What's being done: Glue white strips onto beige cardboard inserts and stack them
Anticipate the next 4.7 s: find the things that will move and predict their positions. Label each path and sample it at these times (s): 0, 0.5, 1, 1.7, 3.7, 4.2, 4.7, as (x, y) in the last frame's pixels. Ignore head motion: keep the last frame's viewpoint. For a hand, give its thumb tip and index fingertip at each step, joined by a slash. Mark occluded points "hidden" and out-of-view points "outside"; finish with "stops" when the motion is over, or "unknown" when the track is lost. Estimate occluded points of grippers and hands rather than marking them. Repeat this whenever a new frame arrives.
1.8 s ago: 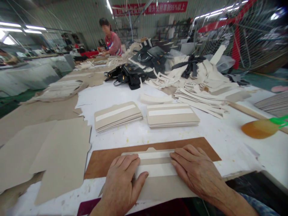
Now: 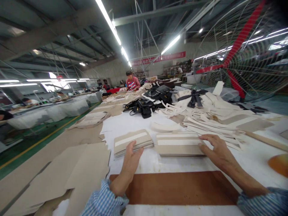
beige cardboard insert: (131, 140) (131, 140) (131, 141) (131, 141) (162, 206) (164, 206) (165, 206)
glue bottle with green nozzle: (280, 165) (280, 165) (280, 165) (280, 165) (280, 165) (287, 161) (223, 173)
left hand: (139, 147)/(135, 141) (121, 151)/(117, 146) (123, 151)/(118, 145) (122, 151)/(117, 144) outside/(175, 211) unknown
right hand: (199, 143)/(198, 139) (146, 139)/(147, 136) stops

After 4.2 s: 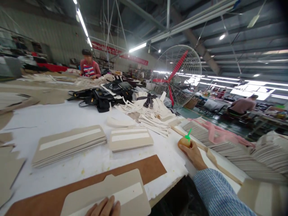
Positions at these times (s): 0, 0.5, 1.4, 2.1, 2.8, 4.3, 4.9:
beige cardboard insert: (108, 209) (111, 208) (113, 211) stops
glue bottle with green nozzle: (185, 143) (154, 160) (79, 198) (77, 195) (84, 186) (105, 176) (125, 168)
right hand: (181, 141)/(183, 140) (166, 153)/(160, 148) (99, 187)/(103, 173) (93, 187)/(96, 177) (95, 179)/(96, 172) (111, 171)/(112, 166) (127, 166)/(130, 163)

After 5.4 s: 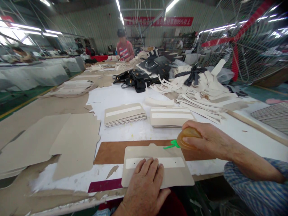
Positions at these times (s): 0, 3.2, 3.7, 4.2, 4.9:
glue bottle with green nozzle: (189, 139) (245, 134) stops
white strip: hidden hidden (161, 156) (169, 168) (156, 153)
right hand: (184, 138)/(185, 136) (213, 105)/(211, 106) (191, 154)/(183, 151) (203, 160)/(191, 163) (178, 148)/(179, 152)

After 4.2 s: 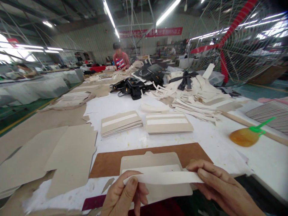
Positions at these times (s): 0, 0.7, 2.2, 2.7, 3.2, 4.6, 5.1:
white strip: (164, 178) (152, 161) (152, 159) (149, 157) (148, 157) (147, 159) (149, 158)
left hand: (136, 177)/(145, 181) (125, 165)/(125, 176) (124, 163)/(128, 164) (124, 163)/(126, 164) (124, 165)/(125, 165) (146, 176)/(139, 164) (126, 189)/(121, 168)
right hand: (197, 167)/(187, 170) (176, 155)/(178, 159) (173, 158)/(177, 161) (173, 156)/(175, 154) (173, 154)/(177, 160) (168, 166)/(158, 162) (184, 175)/(178, 162)

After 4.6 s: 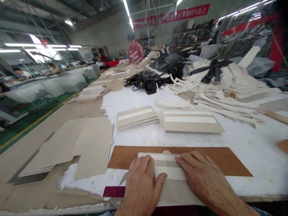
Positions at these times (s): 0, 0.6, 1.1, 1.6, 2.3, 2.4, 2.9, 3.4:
beige cardboard insert: (169, 175) (169, 174) (174, 169) (183, 116) (185, 116) stops
white strip: (165, 157) (167, 156) (171, 150) (182, 110) (185, 109) stops
left hand: (162, 174)/(155, 161) (142, 183)/(137, 162) unknown
right hand: (188, 168)/(177, 162) (210, 182)/(201, 166) (216, 168)/(210, 150) (208, 115)/(209, 111) (202, 117)/(205, 112) (202, 118)/(204, 113) (221, 117)/(219, 112) (213, 117)/(209, 115)

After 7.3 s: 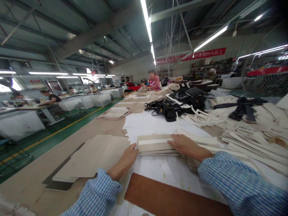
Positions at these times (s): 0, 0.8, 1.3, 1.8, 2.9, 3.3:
beige cardboard insert: (156, 143) (153, 142) (195, 190) outside outside outside
left hand: (142, 148)/(141, 145) (139, 140)/(138, 142) (154, 208)/(152, 202) outside unknown
right hand: (168, 143)/(170, 141) (166, 135)/(167, 134) (241, 197)/(237, 188) outside outside outside

